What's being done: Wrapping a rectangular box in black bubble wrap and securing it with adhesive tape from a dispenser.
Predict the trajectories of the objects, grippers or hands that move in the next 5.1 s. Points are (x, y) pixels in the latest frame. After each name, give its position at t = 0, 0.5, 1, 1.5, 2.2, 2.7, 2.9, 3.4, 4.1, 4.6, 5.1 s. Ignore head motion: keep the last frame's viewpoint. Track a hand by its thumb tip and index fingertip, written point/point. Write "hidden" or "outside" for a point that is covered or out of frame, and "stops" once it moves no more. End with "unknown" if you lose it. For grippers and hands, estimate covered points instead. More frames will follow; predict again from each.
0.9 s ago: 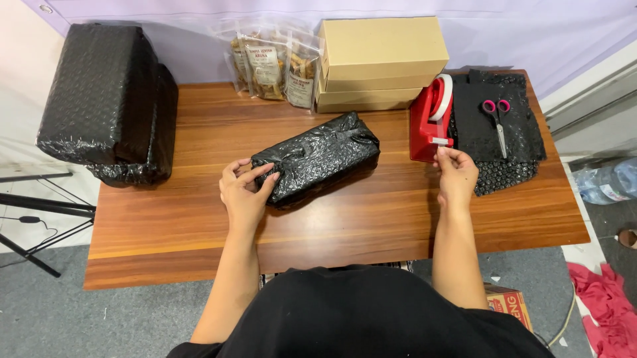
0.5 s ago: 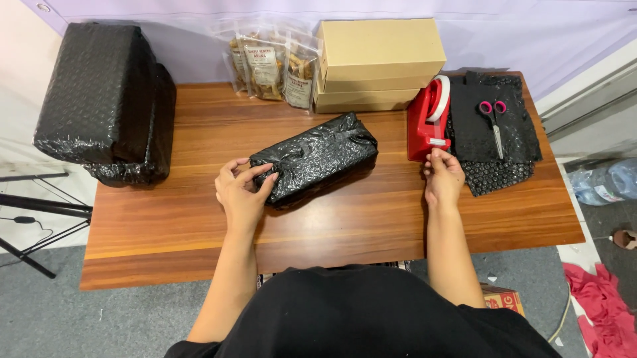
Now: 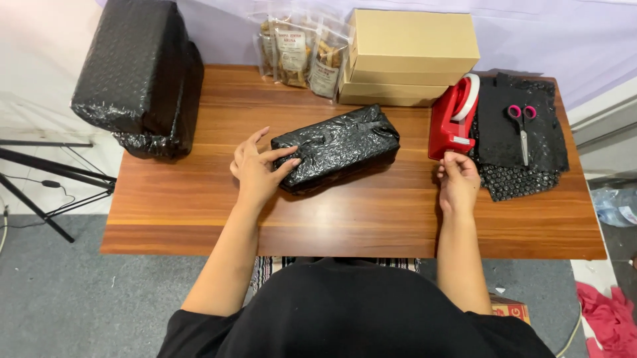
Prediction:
box wrapped in black bubble wrap: (335, 148) (334, 151) (335, 153) (336, 153) (335, 153) (338, 153) (338, 154) (339, 151) (333, 182) (326, 181) (310, 176)
strip of clear adhesive tape: (453, 150) (328, 147) (295, 154) (296, 156) (300, 157) (308, 157) (312, 157) hidden hidden hidden hidden
left hand: (297, 161)/(295, 146) (300, 166)/(296, 146) (300, 167)/(294, 147) (299, 168)/(294, 149) (299, 167)/(294, 148) (297, 157)/(298, 146) (309, 157)/(268, 118) (311, 161)/(280, 143) (274, 201)/(278, 194) (295, 196)/(295, 168) (279, 185)/(254, 158)
right hand: (447, 154)/(448, 154) (331, 146)/(329, 140) (299, 157)/(299, 154) (300, 160)/(304, 151) (305, 158)/(319, 148) (319, 156)/(332, 147) (320, 157)/(333, 147) (380, 119)/(385, 121) (388, 145)/(391, 140) (366, 164)/(355, 139) (358, 199)/(349, 163)

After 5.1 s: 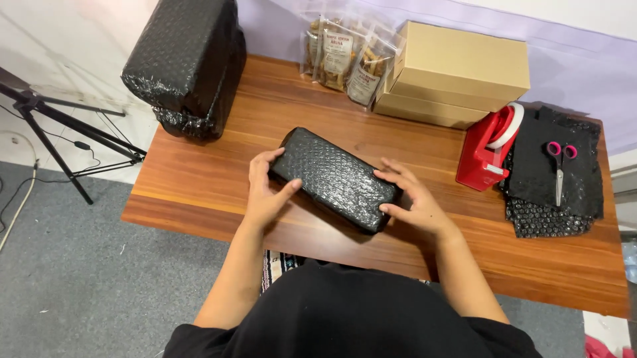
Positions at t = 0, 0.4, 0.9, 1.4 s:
box wrapped in black bubble wrap: (334, 180) (297, 157) (257, 112) (243, 89)
left hand: (303, 183)/(282, 152) (265, 150)/(240, 138) (218, 124)/(136, 112) (214, 118)/(148, 105)
right hand: (379, 211)/(376, 173) (324, 227)/(322, 179) (269, 177)/(269, 130) (248, 147)/(252, 101)

